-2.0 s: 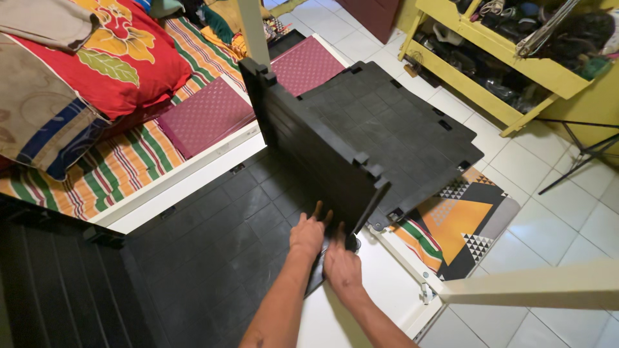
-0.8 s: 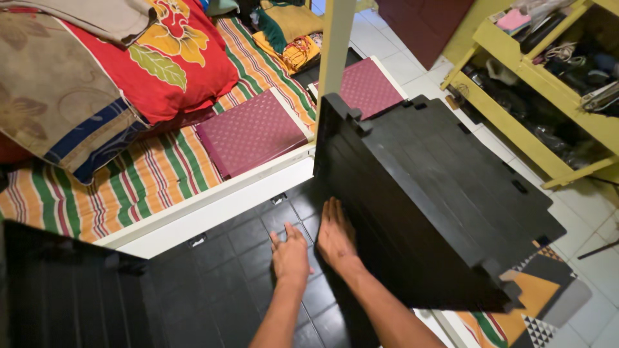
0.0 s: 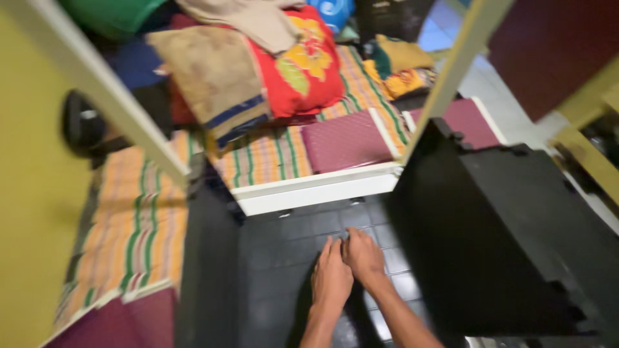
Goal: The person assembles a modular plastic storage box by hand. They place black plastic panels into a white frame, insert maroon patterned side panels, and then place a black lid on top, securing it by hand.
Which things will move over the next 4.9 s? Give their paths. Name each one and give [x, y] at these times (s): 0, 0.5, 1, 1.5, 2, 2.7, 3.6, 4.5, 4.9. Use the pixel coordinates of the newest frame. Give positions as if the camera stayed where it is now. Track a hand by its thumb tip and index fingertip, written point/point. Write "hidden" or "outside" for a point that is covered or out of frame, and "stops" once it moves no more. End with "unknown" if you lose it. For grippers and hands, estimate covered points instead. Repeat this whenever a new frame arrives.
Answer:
large black slotted panels: [542, 213] [542, 213] [542, 213] [542, 213] [527, 239] [572, 213] [529, 227] [515, 235] [515, 235]
black side panel with tabs: [464, 237] [464, 237] [464, 237] [462, 232] [447, 219] [452, 218] [448, 230] [454, 237] [454, 237]
left hand: [345, 263]/[337, 241] outside outside outside [566, 335]/[592, 294] [540, 299]/[569, 275] [490, 239]/[511, 234] outside outside
right hand: [345, 242]/[349, 230] [189, 339]/[189, 324] [452, 329]/[448, 308] [543, 319]/[574, 344] [531, 300]/[525, 314] outside [597, 287]/[588, 286] outside outside

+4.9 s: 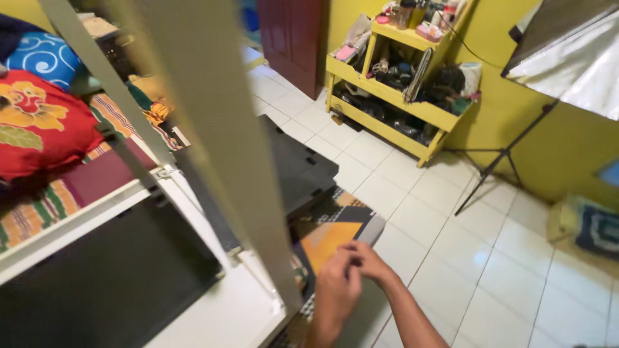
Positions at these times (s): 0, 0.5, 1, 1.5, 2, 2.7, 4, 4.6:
large black slotted panels: [290, 174] [290, 174] [256, 173] [250, 169] [248, 167] [244, 126] [251, 190] [256, 204]
small black ribbed panel: hidden hidden hidden hidden hidden [283, 181] [295, 89] [266, 147]
left hand: [353, 263]/[357, 256] [303, 209]/[307, 216] [280, 196]/[287, 208] [279, 197]/[287, 214] [281, 188]/[288, 194] [259, 116]/[263, 131] [271, 204]/[272, 218] [269, 176]/[257, 182]
right hand: [343, 259]/[339, 247] [328, 186]/[337, 183] [324, 173]/[333, 173] [320, 160]/[328, 154] [316, 152]/[324, 166] [306, 161]/[303, 164] [342, 117]/[328, 101] [333, 167]/[311, 148]

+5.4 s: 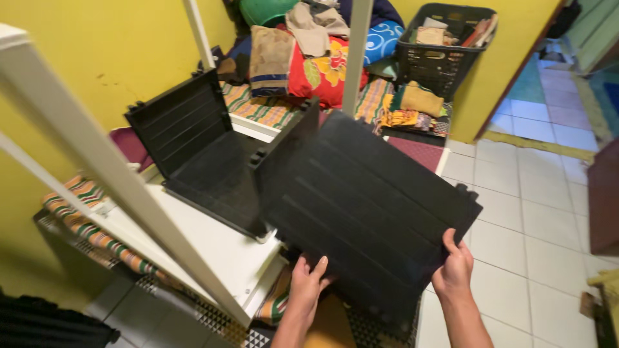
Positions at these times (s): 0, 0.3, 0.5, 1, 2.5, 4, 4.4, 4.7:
large black slotted panels: [318, 231] [319, 229] [345, 193] [321, 230] [358, 180] stops
small black ribbed panel: [363, 217] [408, 230] [390, 255] [395, 217] [380, 185] stops
maroon patterned panel: [421, 155] [421, 155] [421, 155] [421, 155] [447, 110] [430, 153] [424, 152] [413, 143]
wide black ribbed panel: [416, 138] [416, 138] [416, 138] [416, 138] [416, 138] [582, 127] [606, 153] [519, 158]
left hand: [322, 262]/[316, 253] [333, 270]/[328, 272] [334, 268]/[332, 278] [334, 262]/[320, 271] [455, 134]/[445, 117] [444, 165]/[449, 150] [446, 178]/[434, 170] [431, 144]/[447, 149]
right hand: [451, 229]/[442, 221] [468, 270]/[462, 263] [455, 279]/[454, 276] [413, 262]/[408, 265] [448, 135]/[442, 137] [582, 172]/[590, 176] [597, 203]/[598, 209] [564, 193]/[545, 203]

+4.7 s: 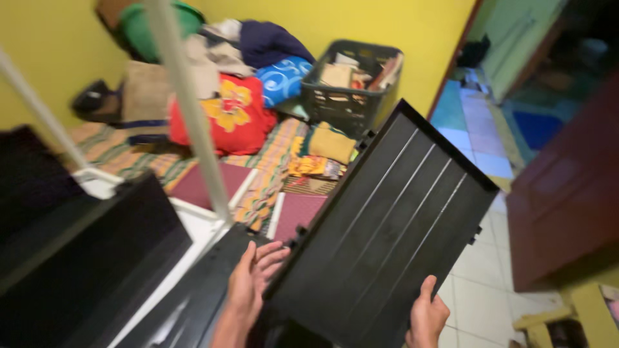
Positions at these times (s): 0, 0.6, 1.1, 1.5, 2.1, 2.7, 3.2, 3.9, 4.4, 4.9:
wide black ribbed panel: [382, 232] outside hidden outside outside outside outside outside outside outside
left hand: [252, 242]/[280, 242] outside outside outside outside outside/[2, 207] [33, 162]/[53, 163] [98, 165]/[107, 159] [107, 204]/[111, 202] [86, 194]/[95, 180]
right hand: [430, 277]/[416, 287] outside unknown

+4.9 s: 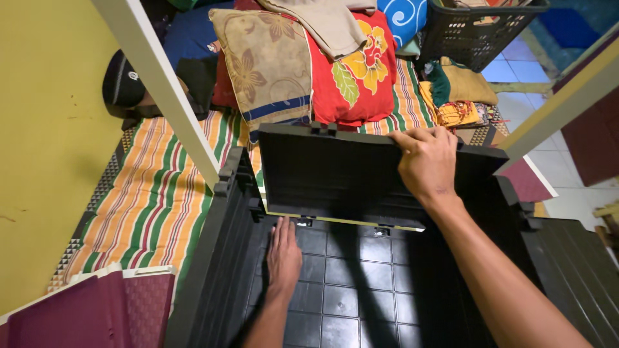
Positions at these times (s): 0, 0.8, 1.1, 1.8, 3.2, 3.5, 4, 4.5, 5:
wide black ribbed panel: [368, 177] [364, 137] [385, 101] [358, 112] [365, 180] [374, 166] stops
left hand: [290, 244]/[289, 222] [302, 215]/[297, 186] [297, 204]/[289, 177] [285, 217]/[269, 193] [286, 248]/[280, 222] [279, 231]/[263, 210] [272, 221]/[261, 207] [291, 236]/[290, 217] [292, 210]/[294, 216]
right hand: [406, 146]/[392, 135] [433, 111]/[420, 101] [469, 83]/[466, 68] [459, 103]/[446, 81] [393, 156]/[382, 142] [418, 137]/[402, 124] [423, 135]/[406, 122] [421, 137]/[403, 122] [418, 134]/[399, 120]

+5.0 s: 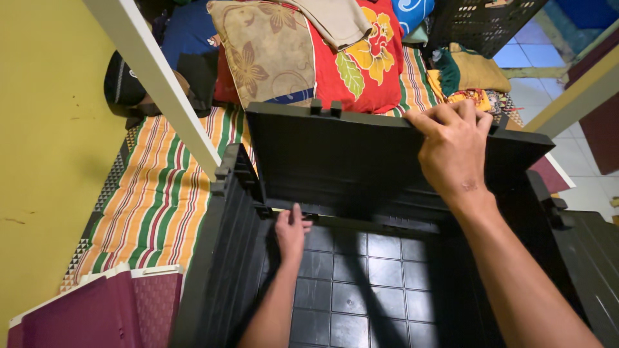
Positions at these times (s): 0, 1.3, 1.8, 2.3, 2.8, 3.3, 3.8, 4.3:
wide black ribbed panel: [382, 166] [353, 177] [349, 175] [339, 171] [345, 175] [348, 180] [359, 179] [356, 183]
black side panel with tabs: [532, 256] [532, 256] [526, 262] [536, 258] [541, 246] [560, 243] stops
left hand: [297, 208]/[300, 214] [302, 209]/[304, 217] [337, 218]/[299, 214] [335, 215]/[299, 214] [334, 215]/[301, 214] [335, 219]/[300, 215] [344, 223]/[324, 217] [371, 232]/[377, 220]
right hand: [430, 129]/[409, 115] [477, 156]/[511, 97] [496, 168]/[505, 164] [494, 169]/[505, 147] [481, 167]/[527, 117] [483, 155]/[468, 138] [483, 160]/[463, 143] [477, 165]/[463, 148]

